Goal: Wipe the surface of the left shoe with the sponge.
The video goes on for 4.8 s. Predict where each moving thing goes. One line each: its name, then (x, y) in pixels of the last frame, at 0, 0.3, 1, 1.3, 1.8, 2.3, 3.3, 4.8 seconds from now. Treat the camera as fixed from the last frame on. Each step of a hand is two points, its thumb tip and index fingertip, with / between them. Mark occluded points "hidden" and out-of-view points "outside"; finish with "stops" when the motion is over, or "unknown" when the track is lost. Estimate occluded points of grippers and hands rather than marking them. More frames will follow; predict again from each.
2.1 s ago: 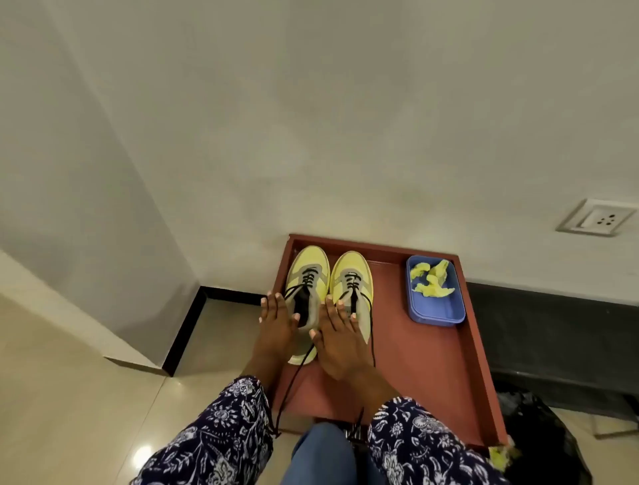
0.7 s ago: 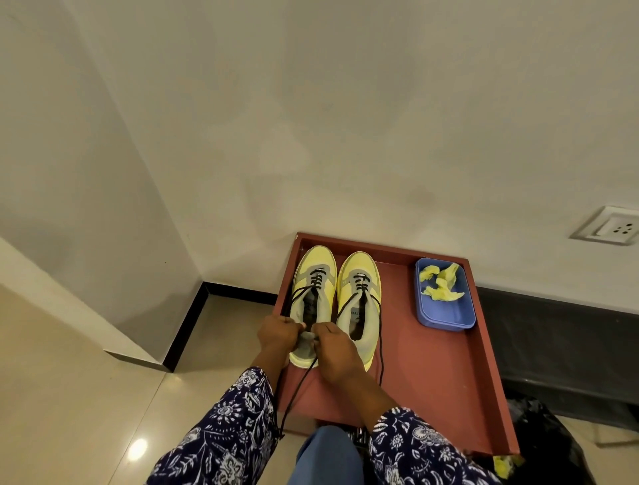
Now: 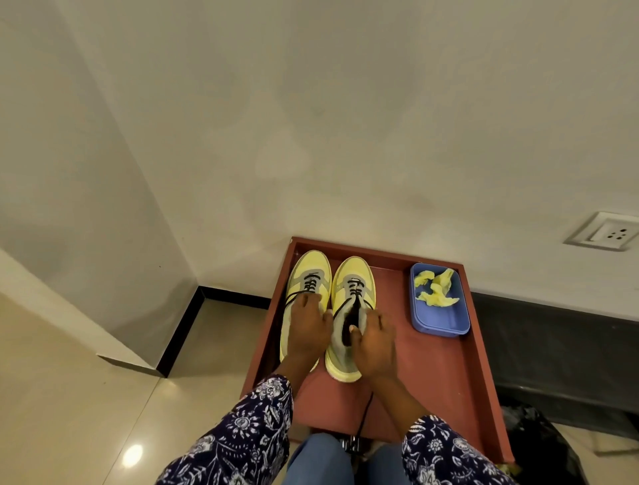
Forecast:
yellow and grey sneaker: (306, 305) (306, 305) (306, 305) (306, 305) (306, 305) (306, 305) (315, 313) (331, 319)
yellow and grey sneaker: (350, 316) (353, 315) (358, 318) (381, 322) (389, 323) stops
left hand: (331, 308)/(322, 295) (350, 321)/(336, 304) (345, 329)/(343, 327) (366, 331)/(368, 323) (376, 331)/(379, 324) (345, 298)/(338, 290) (303, 334)/(297, 327) (397, 301)/(402, 297)
right hand: (353, 327)/(363, 318) (357, 334)/(376, 313) (376, 333)/(377, 332) (400, 336)/(402, 332) (409, 340)/(410, 336) (399, 306)/(407, 301) (320, 334)/(324, 340) (419, 311)/(421, 312)

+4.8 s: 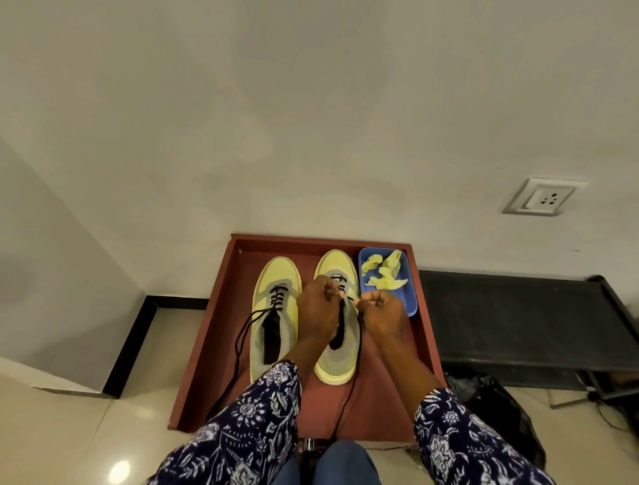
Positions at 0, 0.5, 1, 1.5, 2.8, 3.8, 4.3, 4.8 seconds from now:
yellow sponge scrap: (385, 283) (385, 283) (387, 282) (381, 268) (297, 332) (291, 359) (294, 357) (277, 385)
left hand: (335, 291)/(339, 287) (379, 288)/(381, 279) (379, 295)/(381, 293) (369, 269)/(373, 253) (279, 329)/(277, 336) (270, 366)/(282, 354) (267, 366)/(273, 364) (268, 368)/(270, 360)
right hand: (360, 299)/(362, 300) (397, 284)/(394, 286) (384, 304)/(384, 292) (388, 279)/(386, 283) (302, 337)/(305, 324) (288, 366)/(288, 354) (296, 364)/(295, 355) (276, 388)/(279, 382)

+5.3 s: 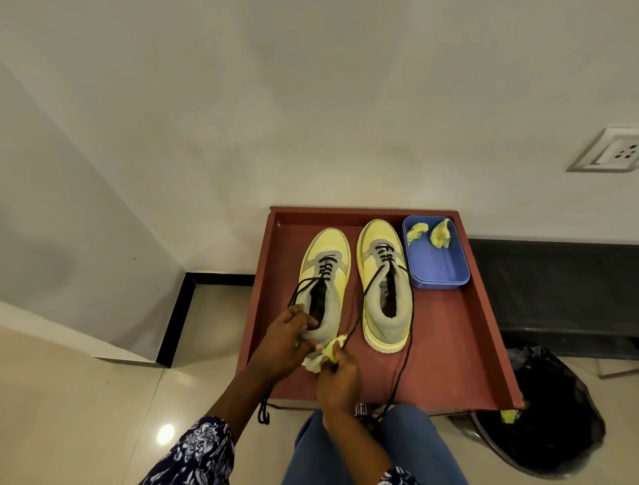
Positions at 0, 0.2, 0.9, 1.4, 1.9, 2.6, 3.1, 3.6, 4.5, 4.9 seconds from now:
yellow sponge scrap: (326, 353) (325, 351) (321, 354) (340, 309) (327, 349) (338, 333) (333, 343) (340, 324) (325, 317) (328, 331)
left hand: (318, 341)/(316, 321) (321, 346)/(318, 329) (319, 340)/(318, 328) (316, 343)/(319, 328) (315, 338)/(317, 323) (316, 338)/(316, 322) (316, 340)/(317, 325) (317, 340)/(318, 323) (314, 326)/(311, 308) (309, 331)/(306, 312)
right hand: (328, 356)/(330, 343) (330, 353)/(328, 345) (329, 361)/(327, 359) (346, 319)/(342, 301) (331, 352)/(327, 346) (334, 342)/(336, 328) (330, 350)/(325, 343) (339, 332)/(335, 315) (331, 328)/(329, 309) (332, 336)/(332, 321)

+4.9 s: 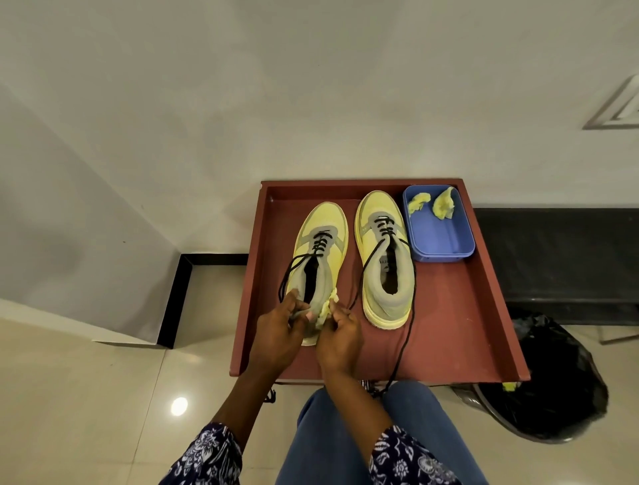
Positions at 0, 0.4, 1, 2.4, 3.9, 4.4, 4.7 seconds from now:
yellow and grey sneaker: (316, 270) (311, 277) (311, 278) (309, 281) (313, 288) (305, 294) (303, 296)
yellow sponge scrap: (326, 310) (321, 279) (323, 320) (332, 303) (334, 303) (334, 285) (331, 281)
left hand: (306, 311)/(303, 291) (301, 322)/(298, 305) (302, 321)/(300, 299) (304, 330)/(297, 304) (308, 304)/(319, 291) (300, 310)/(308, 300) (299, 312)/(307, 303)
right hand: (331, 314)/(330, 299) (331, 285)/(323, 265) (323, 325)/(322, 310) (333, 314)/(328, 293) (331, 314)/(324, 295) (334, 294)/(333, 279) (332, 289)/(332, 277)

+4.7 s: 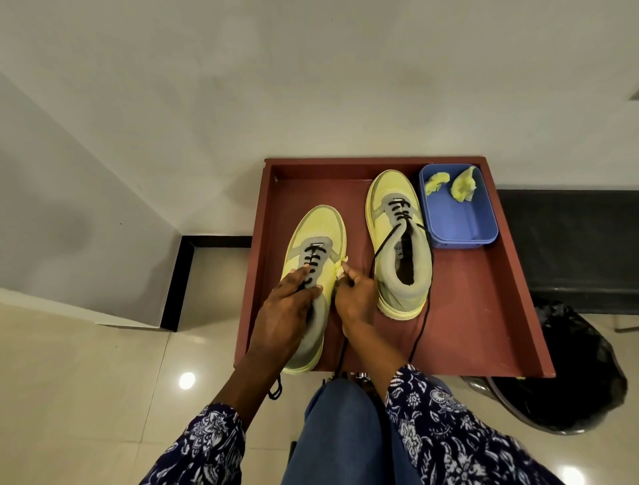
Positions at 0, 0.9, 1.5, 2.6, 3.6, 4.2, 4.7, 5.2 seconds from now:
yellow sponge scrap: (340, 268) (337, 264) (323, 291) (338, 252) (337, 239) (337, 264) (341, 228) (340, 261)
right hand: (342, 277)/(342, 264) (339, 264)/(333, 255) (330, 298)/(321, 280) (343, 268)/(332, 252) (334, 254)/(326, 236) (347, 275)/(340, 260) (347, 241)/(343, 222) (344, 271)/(338, 250)

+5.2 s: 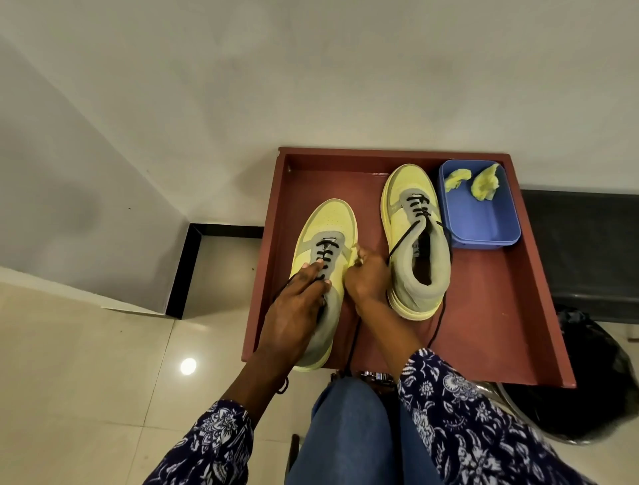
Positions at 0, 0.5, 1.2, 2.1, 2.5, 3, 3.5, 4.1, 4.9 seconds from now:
yellow sponge scrap: (353, 256) (344, 301) (352, 251) (340, 323) (350, 275) (350, 266) (336, 338) (345, 274) (336, 297)
right hand: (357, 266)/(352, 245) (342, 310)/(337, 288) (355, 249)/(348, 245) (339, 331)/(336, 315) (349, 283)/(342, 269) (351, 276)/(348, 258) (338, 343)/(323, 334) (345, 277)/(344, 262) (346, 311)/(334, 291)

